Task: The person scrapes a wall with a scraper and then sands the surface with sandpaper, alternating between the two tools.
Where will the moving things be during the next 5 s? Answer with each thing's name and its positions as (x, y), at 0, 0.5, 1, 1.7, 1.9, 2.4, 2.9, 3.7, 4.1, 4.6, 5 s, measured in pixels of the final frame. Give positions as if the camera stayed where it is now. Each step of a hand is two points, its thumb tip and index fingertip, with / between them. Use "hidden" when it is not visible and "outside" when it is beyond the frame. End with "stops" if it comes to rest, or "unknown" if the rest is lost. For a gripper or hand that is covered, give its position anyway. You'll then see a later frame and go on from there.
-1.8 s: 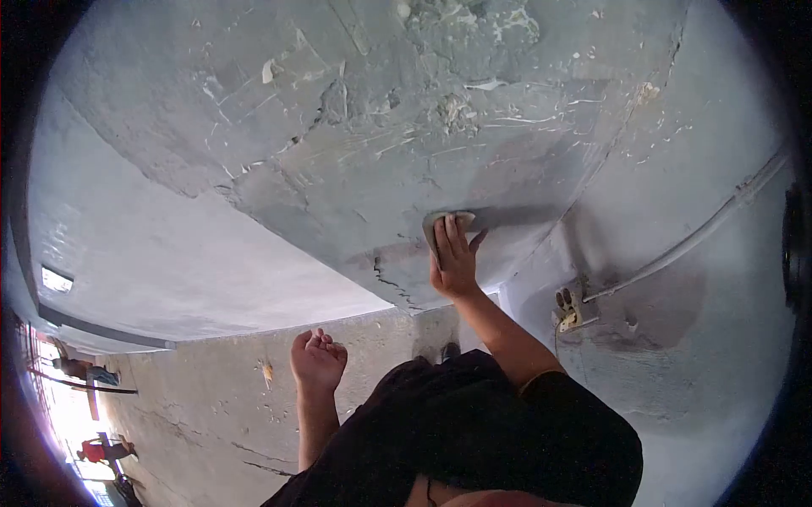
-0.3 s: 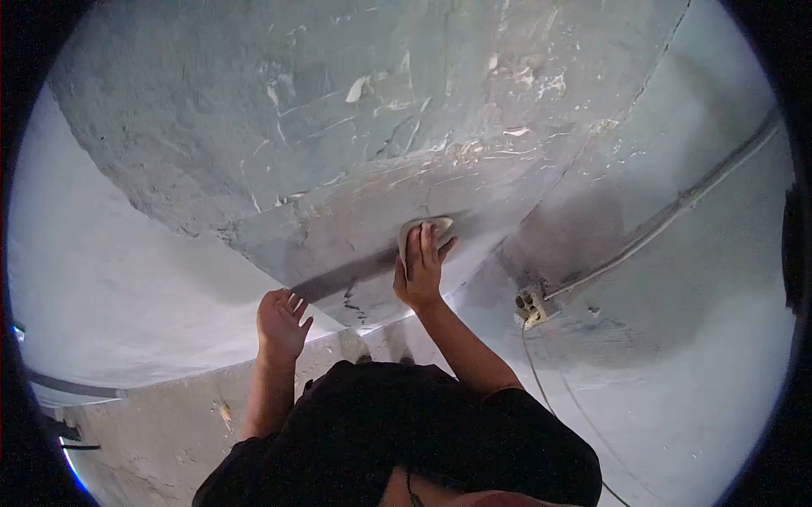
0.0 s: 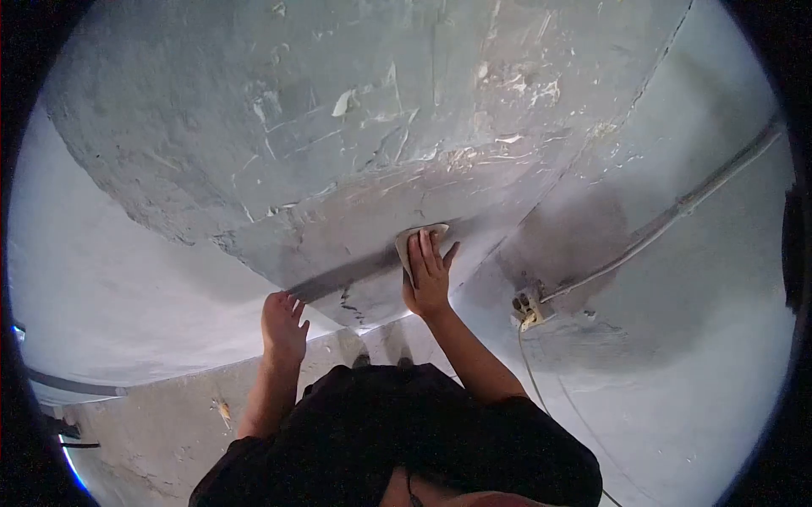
folded sandpaper sheet: (416, 245) (401, 249) (401, 253) (387, 265) (406, 250) (411, 247) (449, 232) (458, 232) (472, 234) (479, 237) (480, 231)
left hand: (277, 294)/(291, 288) (277, 301)/(289, 290) (280, 314)/(292, 296) (277, 303)/(282, 285) (261, 311)/(265, 284) (279, 326)/(269, 272) (282, 328)/(271, 275) (281, 320)/(276, 281) (291, 312)/(283, 276) (321, 304)/(295, 269) (328, 302)/(280, 266)
right hand: (406, 272)/(411, 238) (393, 272)/(395, 241) (397, 277)/(397, 246) (373, 279)/(393, 252) (379, 265)/(409, 238) (395, 253)/(433, 233) (434, 233)/(455, 222) (452, 235)/(473, 227) (471, 237)/(492, 226) (462, 246)/(488, 227) (473, 233)/(500, 215)

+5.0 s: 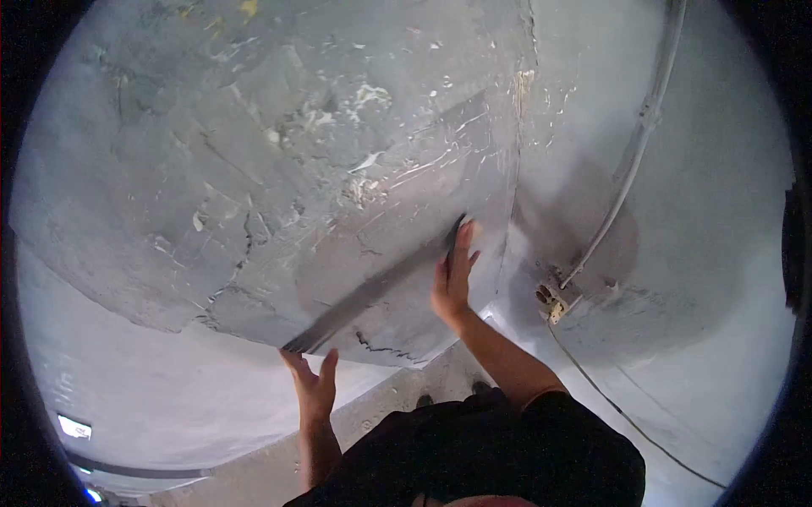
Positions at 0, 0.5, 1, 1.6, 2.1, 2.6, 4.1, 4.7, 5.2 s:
folded sandpaper sheet: (455, 243) (434, 256) (435, 250) (443, 243) (464, 225) (459, 241) (428, 269) (429, 267) (442, 258)
left hand: (330, 353)/(283, 333) (329, 364)/(312, 340) (319, 364)/(312, 341) (316, 360)/(312, 339) (307, 358)/(305, 339) (312, 355)/(280, 340) (310, 391)/(281, 342) (287, 401)/(280, 342) (280, 401)/(280, 341)
right hand: (448, 248)/(471, 220) (428, 268)/(450, 239) (420, 264)/(448, 235) (422, 255)/(456, 233) (447, 243)/(476, 220) (446, 252)/(471, 225) (419, 275)/(444, 250) (416, 274)/(423, 259) (431, 265)/(438, 255)

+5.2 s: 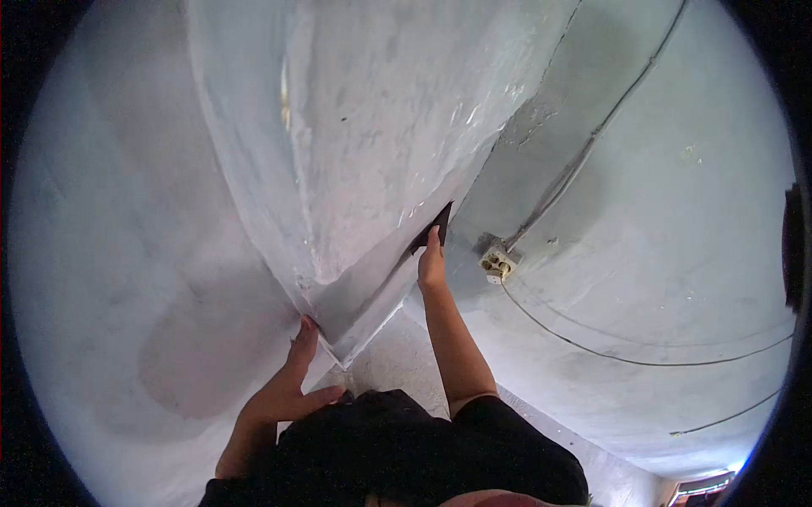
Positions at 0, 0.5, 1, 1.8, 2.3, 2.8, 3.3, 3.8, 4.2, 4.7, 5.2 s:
folded sandpaper sheet: (435, 227) (422, 241) (434, 227) (450, 213) (455, 207) (460, 202) (454, 207) (453, 207) (456, 205) (451, 210) (447, 223)
left hand: (342, 391)/(308, 322) (343, 396)/(311, 321) (345, 392)/(307, 336) (345, 356)/(314, 326) (352, 324)/(321, 314) (351, 338)/(318, 302) (370, 347)/(331, 302) (362, 334)/(321, 299) (365, 323)/(330, 310) (377, 334)/(322, 332) (386, 329)/(328, 323)
right hand: (433, 230)/(423, 227) (426, 239)/(421, 232) (441, 218)/(432, 214) (445, 216)/(454, 209) unknown

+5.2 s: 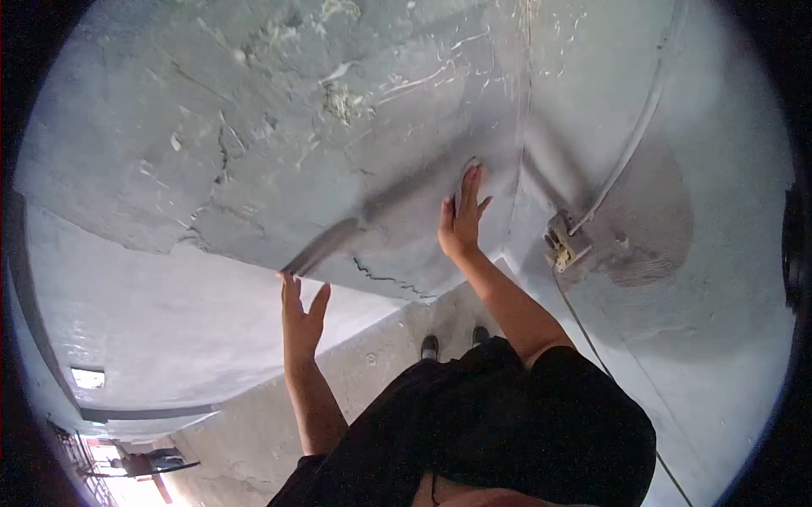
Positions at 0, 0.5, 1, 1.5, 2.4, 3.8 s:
folded sandpaper sheet: (467, 181) (463, 181) (451, 197) (431, 198) (419, 202) (410, 221)
left hand: (325, 288)/(284, 269) (333, 287)/(282, 272) (335, 286)/(282, 273) (286, 300)/(254, 265) (270, 326)/(260, 269) (280, 327)/(270, 270)
right hand: (453, 192)/(478, 165) (448, 196)/(471, 168) (436, 205)/(459, 179) (420, 206)/(448, 181) (402, 209)/(432, 188) (399, 224)/(433, 203)

